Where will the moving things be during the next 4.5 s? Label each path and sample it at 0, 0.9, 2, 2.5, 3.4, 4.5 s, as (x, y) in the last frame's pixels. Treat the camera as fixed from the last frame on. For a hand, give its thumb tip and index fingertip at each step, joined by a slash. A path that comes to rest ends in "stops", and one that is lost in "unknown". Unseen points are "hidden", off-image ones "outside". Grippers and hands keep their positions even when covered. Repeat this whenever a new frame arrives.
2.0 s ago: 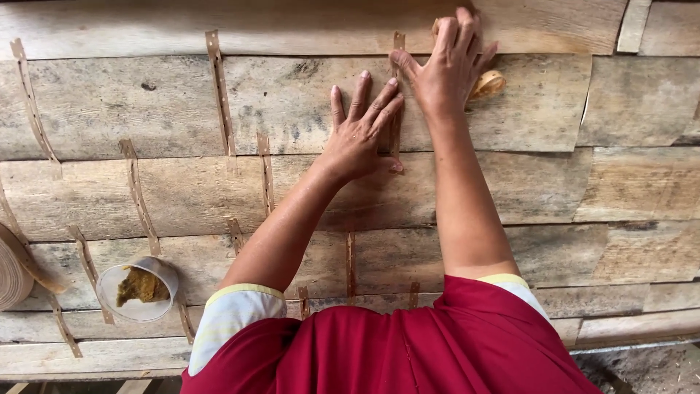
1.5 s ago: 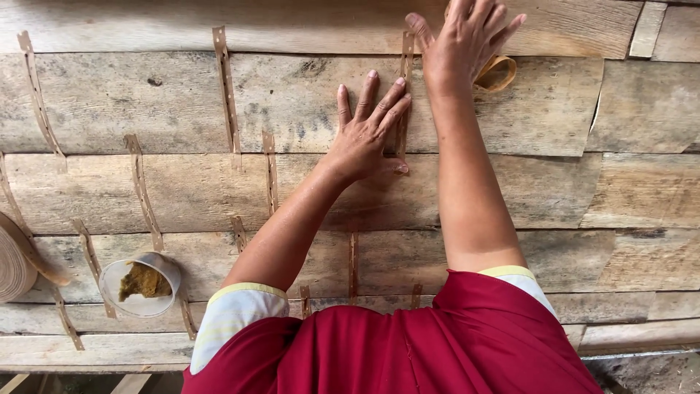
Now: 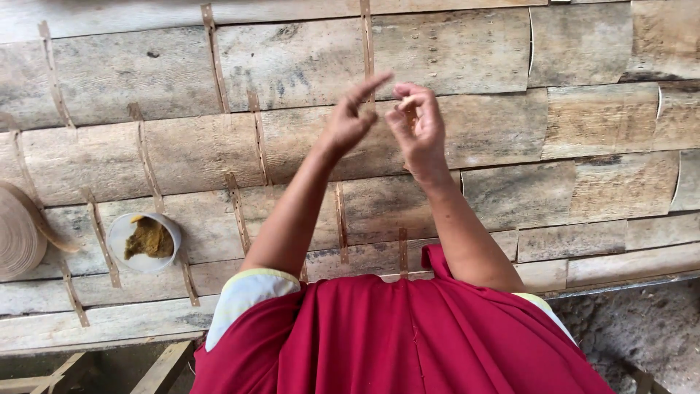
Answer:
long perforated brown paper tape strip: (406, 104) (473, 303) (203, 304) (63, 346) (132, 261) (103, 261)
left hand: (371, 117)/(390, 72) (358, 274)/(385, 236) (198, 335)/(202, 310) (94, 346)/(16, 329) (104, 274)/(97, 268) (49, 287)/(42, 282)
right hand: (388, 115)/(397, 109) (511, 284)/(496, 251) (194, 283)/(182, 274) (41, 380)/(64, 325) (173, 233)/(140, 222) (123, 248)/(120, 241)

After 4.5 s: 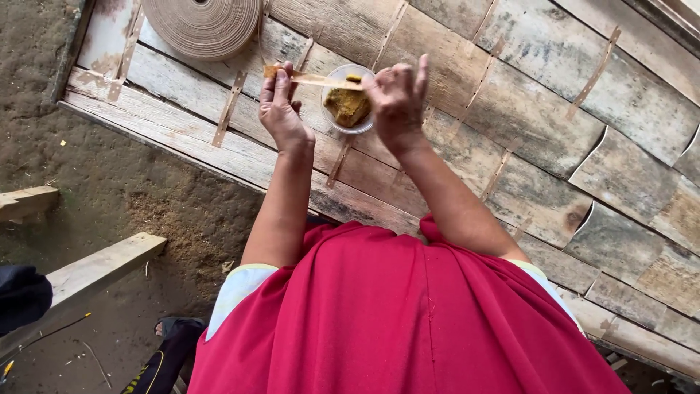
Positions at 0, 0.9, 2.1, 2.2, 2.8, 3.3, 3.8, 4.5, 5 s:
long perforated brown paper tape strip: (341, 84) (327, 94) (343, 98) (338, 103) (355, 94) (350, 97) (325, 99) (304, 107) (449, 152)
left hand: (282, 76)/(274, 68) (293, 85)/(292, 80) (292, 87)/(290, 80) (286, 88)/(284, 79) (303, 77)/(300, 66) (298, 74)/(294, 60) (276, 87)/(267, 81) (260, 137)/(274, 135) (457, 139)/(460, 110)
right hand: (366, 85)/(369, 77) (329, 131)/(343, 97) (405, 109)/(408, 66) (387, 122)/(406, 68) (406, 119)/(426, 82) (378, 113)/(376, 107) (324, 137)/(336, 99) (321, 133)/(342, 94) (457, 172)/(428, 165)

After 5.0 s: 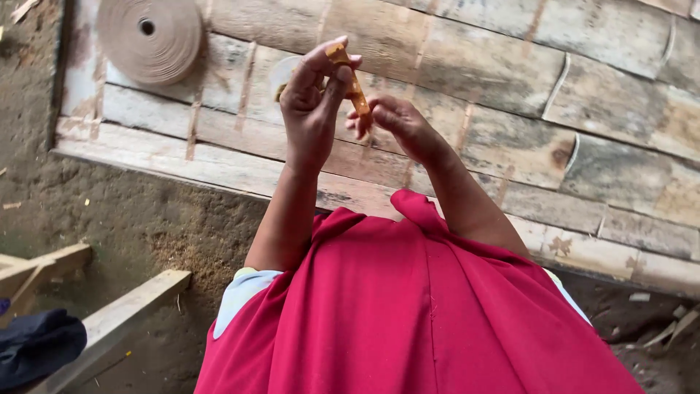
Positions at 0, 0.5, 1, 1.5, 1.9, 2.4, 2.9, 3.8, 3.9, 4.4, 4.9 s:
long perforated brown paper tape strip: (355, 92) (522, 137) (558, 112) (540, 94) (536, 94) (539, 91) (539, 98) (532, 110) (531, 111) (532, 99) (532, 102)
left hand: (346, 72)/(342, 44) (574, 96)/(574, 94) (605, 73)/(600, 71) (576, 45)/(573, 38) (570, 40)/(572, 37) (575, 31)/(579, 21) (580, 59)/(589, 40) (569, 80)/(585, 44) (565, 86)/(586, 43) (557, 100)/(573, 77) (552, 114)/(570, 79)
right hand: (374, 112)/(354, 116) (534, 167)/(532, 171) (580, 141)/(572, 148) (566, 104)/(560, 109) (559, 100)/(554, 106) (558, 98)/(552, 103) (557, 97)/(551, 104) (542, 126)/(537, 130) (541, 124)/(537, 129) (536, 126)/(536, 134) (543, 122)/(542, 132)

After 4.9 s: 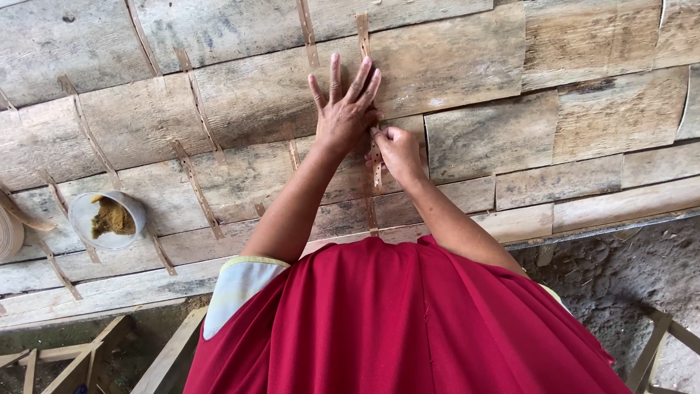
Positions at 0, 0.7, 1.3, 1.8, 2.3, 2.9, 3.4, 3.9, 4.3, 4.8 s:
long perforated brown paper tape strip: (370, 93) (372, 102) (370, 76) stops
short perforated brown paper tape piece: hidden hidden (412, 42) (398, 2) outside (399, 38) (400, 82) (404, 117) (412, 59) (392, 7)
left hand: (381, 115)/(379, 69) (384, 138)/(378, 69) (384, 138)/(379, 69) (383, 135)/(379, 69) (383, 131)/(381, 68) (386, 135)/(365, 60) (385, 145)/(378, 65) (345, 96)/(353, 60) (358, 50)/(359, 8) (367, 22)/outside
right hand: (371, 132)/(374, 145) (378, 143)/(376, 149) (387, 57)/(410, 50) (356, 26)/(396, 8) (348, 26)/(393, 1) (367, 63)/(398, 45) (367, 121)/(399, 86) (375, 134)/(400, 117) (381, 77)/(411, 64) (368, 38)/(392, 16)

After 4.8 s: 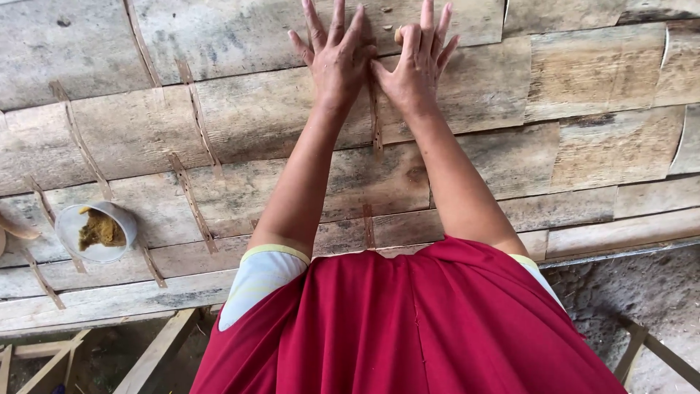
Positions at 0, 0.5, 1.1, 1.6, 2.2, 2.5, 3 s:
short perforated brown paper tape piece: (398, 36) (401, 74) (406, 157) (413, 226) (450, 228) (517, 230) (455, 247)
left hand: (372, 47)/(359, 6) (371, 50)/(359, 16) (375, 150)/(386, 108) (421, 217)/(410, 160) (412, 218)/(428, 187) (425, 235)/(439, 219) (427, 244)/(440, 236)
right hand: (373, 63)/(398, 46) (362, 105)/(401, 76) (403, 163)/(404, 163) (430, 203)/(445, 168) (450, 243)/(448, 248) (508, 244)/(506, 245) (458, 262)/(456, 262)

